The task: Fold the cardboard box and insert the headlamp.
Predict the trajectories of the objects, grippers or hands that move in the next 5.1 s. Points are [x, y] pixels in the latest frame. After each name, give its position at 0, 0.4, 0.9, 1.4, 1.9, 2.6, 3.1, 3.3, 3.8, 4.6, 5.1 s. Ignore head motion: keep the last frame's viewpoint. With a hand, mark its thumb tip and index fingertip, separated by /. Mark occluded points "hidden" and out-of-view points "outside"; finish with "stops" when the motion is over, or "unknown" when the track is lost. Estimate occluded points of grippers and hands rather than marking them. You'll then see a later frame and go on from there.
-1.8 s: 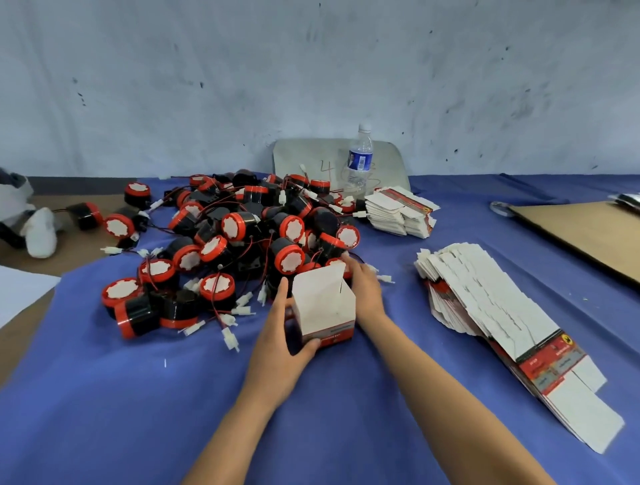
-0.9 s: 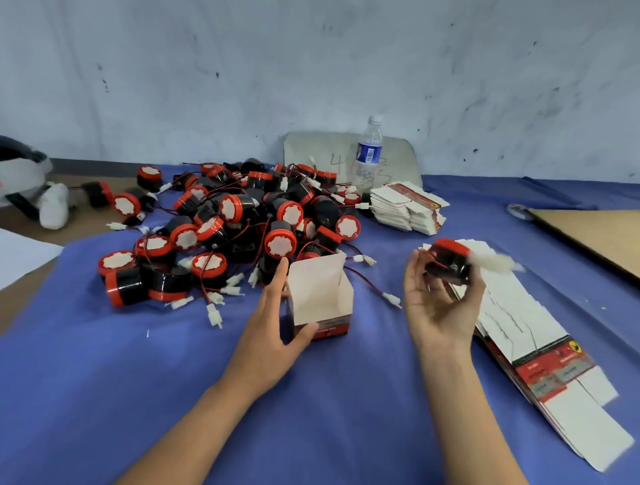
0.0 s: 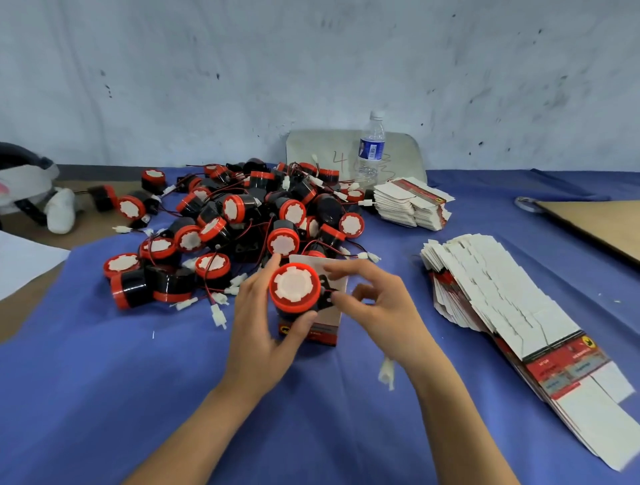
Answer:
red and white cardboard box: [316, 322] [316, 322] [313, 314] [313, 313] [320, 297] [315, 298] [315, 297] [318, 296] [321, 299] [314, 289] [319, 293]
black and red headlamp with wire: [297, 289] [313, 290] [328, 282] [314, 288] [312, 307] [318, 304] [317, 307] [318, 304] [317, 304] [307, 300] [308, 303]
left hand: [314, 308]/[281, 253] [303, 295]/[287, 245] [324, 331]/[281, 259] [330, 329]/[304, 284] [326, 332]/[295, 259] [321, 328]/[314, 301] [327, 331]/[303, 270] [331, 333]/[308, 272] [325, 334]/[308, 269] [316, 324]/[326, 303] [308, 322]/[322, 297]
right hand: [332, 294]/[324, 270] [296, 317]/[304, 257] [314, 307]/[326, 267] [307, 313]/[317, 277] [334, 308]/[311, 298] [383, 291]/[352, 280] [336, 292]/[325, 282] [338, 290]/[333, 271] [349, 288]/[346, 302] [327, 303]/[321, 303] [346, 281]/[348, 287]

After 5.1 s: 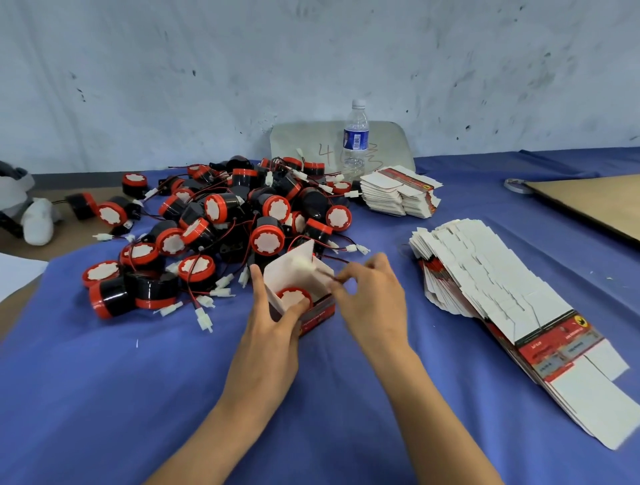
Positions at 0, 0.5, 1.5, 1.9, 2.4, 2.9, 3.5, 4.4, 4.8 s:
red and white cardboard box: [300, 290] [299, 292] [295, 286] [283, 290] [279, 288] [279, 291] [278, 290] [297, 309] [290, 306]
black and red headlamp with wire: [294, 300] [294, 300] [293, 298] [283, 304] hidden hidden [285, 307] [310, 322] hidden
left hand: [295, 319]/[308, 293] [296, 317]/[306, 297] [283, 313]/[284, 277] [283, 302]/[279, 270] [282, 306]/[290, 281] [278, 312]/[289, 285] [272, 310]/[276, 289] [299, 316]/[311, 312] [288, 318]/[296, 316]
right hand: [331, 276]/[335, 282] [326, 283]/[331, 289] [296, 291]/[308, 308] [287, 291]/[294, 308] [286, 293]/[284, 308] [292, 300]/[288, 312] [296, 300]/[285, 285] [315, 267]/[317, 254] [308, 290]/[306, 301]

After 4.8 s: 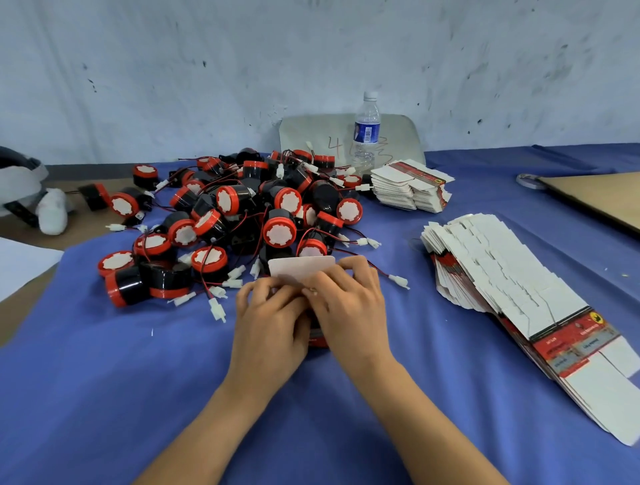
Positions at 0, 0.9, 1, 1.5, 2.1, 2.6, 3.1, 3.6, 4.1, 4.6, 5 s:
red and white cardboard box: [304, 297] [294, 292] [294, 290] [302, 296] [301, 300] [310, 311] [305, 302] [299, 300] stops
left hand: [302, 309]/[309, 307] [289, 301]/[292, 264] [295, 305]/[307, 280] [315, 322]/[325, 286] [287, 300]/[291, 281] [308, 319]/[318, 304] [290, 308]/[301, 301] [281, 297]/[283, 278] [281, 289]/[283, 278] [276, 295]/[285, 291] [289, 304]/[289, 301]
right hand: [321, 282]/[320, 292] [303, 298]/[312, 317] [306, 298]/[314, 315] [327, 287]/[318, 259] [311, 300]/[306, 266] [309, 275]/[304, 279] [306, 288]/[304, 279] [305, 300]/[304, 293] [306, 297]/[306, 292] [311, 307]/[302, 295] [313, 315]/[301, 296]

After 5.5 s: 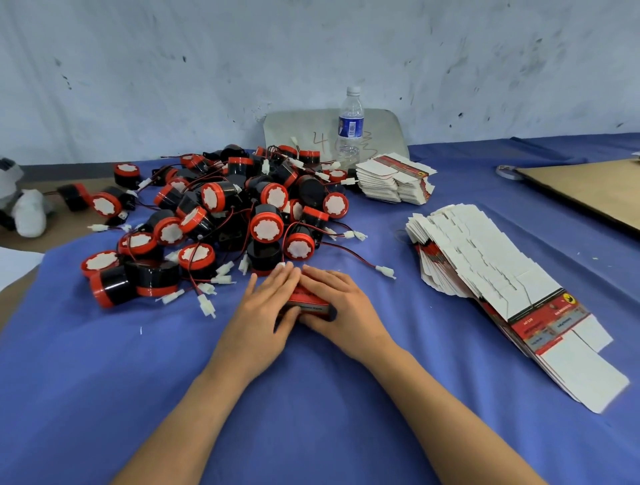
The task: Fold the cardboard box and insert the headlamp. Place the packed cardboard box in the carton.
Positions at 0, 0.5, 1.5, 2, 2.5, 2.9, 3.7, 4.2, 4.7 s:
red and white cardboard box: [303, 298] [306, 295] outside hidden hidden hidden hidden hidden hidden
red and white cardboard box: [549, 321] [549, 321] [549, 321] [556, 329] [473, 203] [359, 287] [354, 284] [351, 276] [354, 274]
left hand: [298, 304]/[300, 264] [296, 305]/[297, 271] outside [508, 333]/[523, 324] [418, 209]/[438, 199] [314, 274]/[318, 253] [314, 278]/[322, 255] [301, 275]/[320, 257] [306, 281]/[322, 256]

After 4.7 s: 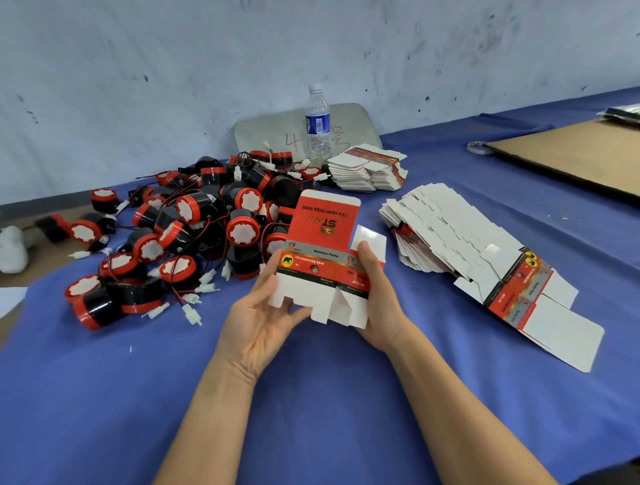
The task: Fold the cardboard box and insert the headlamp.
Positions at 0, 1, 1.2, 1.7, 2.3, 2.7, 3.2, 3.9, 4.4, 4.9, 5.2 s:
red and white cardboard box: [326, 263] [315, 271] [304, 269] [269, 271] [315, 256] [295, 261] [298, 262] [295, 265] [302, 269] [296, 277] [319, 266]
left hand: [281, 276]/[294, 250] [307, 267]/[328, 256] [287, 262]/[315, 252] [238, 259]/[288, 253] [276, 254]/[330, 273] [290, 263]/[256, 223] [275, 260]/[272, 239] [275, 260]/[283, 242] [276, 268]/[281, 238] [276, 271]/[276, 234] [317, 274]/[304, 230]
right hand: [356, 244]/[323, 250] [330, 255]/[346, 230] [320, 262]/[328, 231] [273, 313]/[299, 234] [325, 257]/[326, 235] [308, 274]/[307, 245] [331, 241]/[316, 234] [324, 256]/[322, 235] [326, 263]/[324, 243] [315, 270]/[309, 237] [331, 259]/[326, 245]

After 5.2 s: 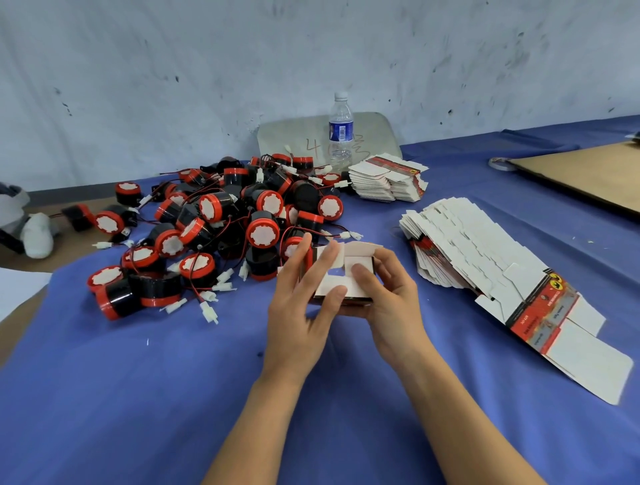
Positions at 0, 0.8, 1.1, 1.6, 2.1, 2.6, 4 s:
red and white cardboard box: [345, 274] [330, 273] [329, 280] [323, 279] [327, 282] [334, 284] [339, 277]
left hand: [340, 282]/[330, 236] [370, 305]/[340, 257] [361, 311]/[304, 236] [359, 309]/[294, 227] [356, 312]/[302, 244] [348, 310]/[305, 246] [229, 266]/[238, 251]
right hand: [352, 267]/[349, 253] [345, 267]/[348, 267] [328, 279]/[331, 255] [328, 285]/[332, 246] [330, 278]/[329, 255] [335, 279]/[334, 253] [313, 299]/[307, 278]

